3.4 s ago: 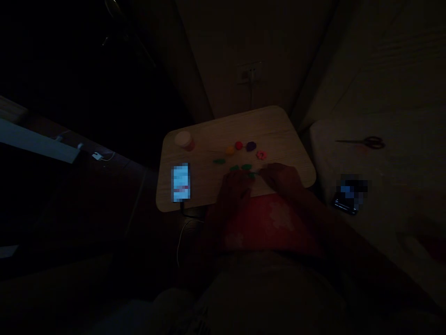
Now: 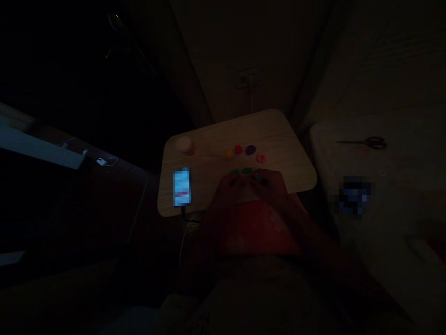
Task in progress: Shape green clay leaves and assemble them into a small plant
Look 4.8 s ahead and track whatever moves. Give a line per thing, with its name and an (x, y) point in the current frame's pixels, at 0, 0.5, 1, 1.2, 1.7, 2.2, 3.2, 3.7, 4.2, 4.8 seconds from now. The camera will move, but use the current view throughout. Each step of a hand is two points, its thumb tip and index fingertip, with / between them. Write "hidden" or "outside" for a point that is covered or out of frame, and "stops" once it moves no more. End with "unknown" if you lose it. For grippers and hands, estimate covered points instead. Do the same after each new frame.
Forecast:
light blue sculpting tool: (259, 178) (274, 168) (276, 167) (277, 166) (273, 169) (271, 173) (269, 178) stops
small green clay leaf: hidden hidden (263, 168) (263, 169) (258, 171) (255, 176) (253, 176) (252, 176) hidden hidden
left hand: (246, 176)/(247, 184) (228, 169)/(229, 179) (217, 165)/(219, 162) (216, 167)/(217, 161) (216, 167)/(216, 162) (255, 177)/(250, 179) stops
right hand: (246, 179)/(246, 179) (260, 168)/(261, 172) (263, 168)/(261, 167) (262, 168)/(262, 170) (258, 171)/(260, 174) (258, 176)/(255, 172) (256, 180)/(253, 175) stops

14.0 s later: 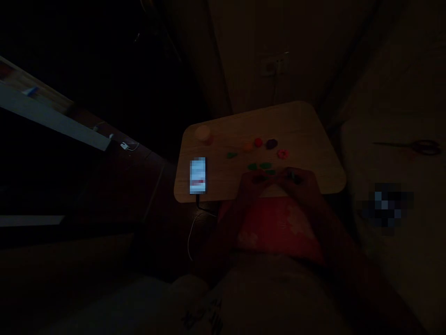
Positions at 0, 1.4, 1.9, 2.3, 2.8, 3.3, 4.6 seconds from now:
light blue sculpting tool: (292, 176) (289, 173) (284, 174) (290, 172) (289, 173) (285, 169) hidden
small green clay leaf: (272, 174) (271, 173) (271, 173) (271, 173) (270, 174) (267, 182) (267, 182)
left hand: (278, 179)/(270, 180) (269, 169)/(266, 178) (274, 176)/(269, 177) (271, 172)/(267, 178) (271, 180)/(266, 173) (265, 185)/(265, 178) (260, 183)/(259, 184)
right hand: (275, 179)/(279, 181) (276, 176)/(278, 179) (273, 179)/(278, 183) (277, 175)/(281, 179) (277, 177)/(277, 180) (285, 176)/(282, 172) (277, 181)/(270, 184)

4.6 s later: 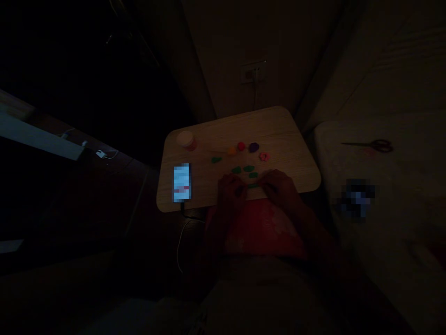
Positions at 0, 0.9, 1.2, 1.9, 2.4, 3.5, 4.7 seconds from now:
left hand: (246, 187)/(245, 187) (246, 187)/(245, 186) (249, 188)/(249, 176) (248, 194)/(253, 189) (250, 198)/(257, 191) (250, 200)/(258, 193) (250, 202)/(259, 192)
right hand: (262, 184)/(256, 187) (263, 184)/(256, 187) (262, 183)/(257, 185) (271, 181)/(266, 178) (271, 186)/(265, 184) (269, 188)/(265, 190) (266, 187)/(265, 189)

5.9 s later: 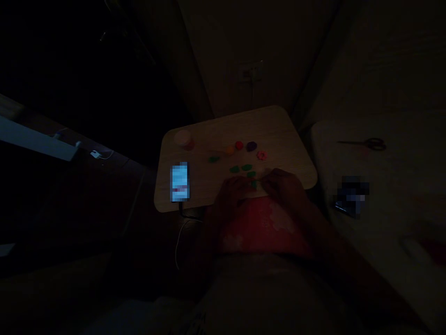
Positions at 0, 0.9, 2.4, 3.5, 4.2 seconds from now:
left hand: (247, 201)/(256, 191) (246, 202)/(256, 190) (247, 200)/(255, 192) (247, 201)/(256, 195) (241, 192)/(251, 183)
right hand: (264, 182)/(262, 184) (264, 187)/(262, 190) (264, 191)/(262, 194) (265, 192)/(263, 195) (271, 186)/(266, 187)

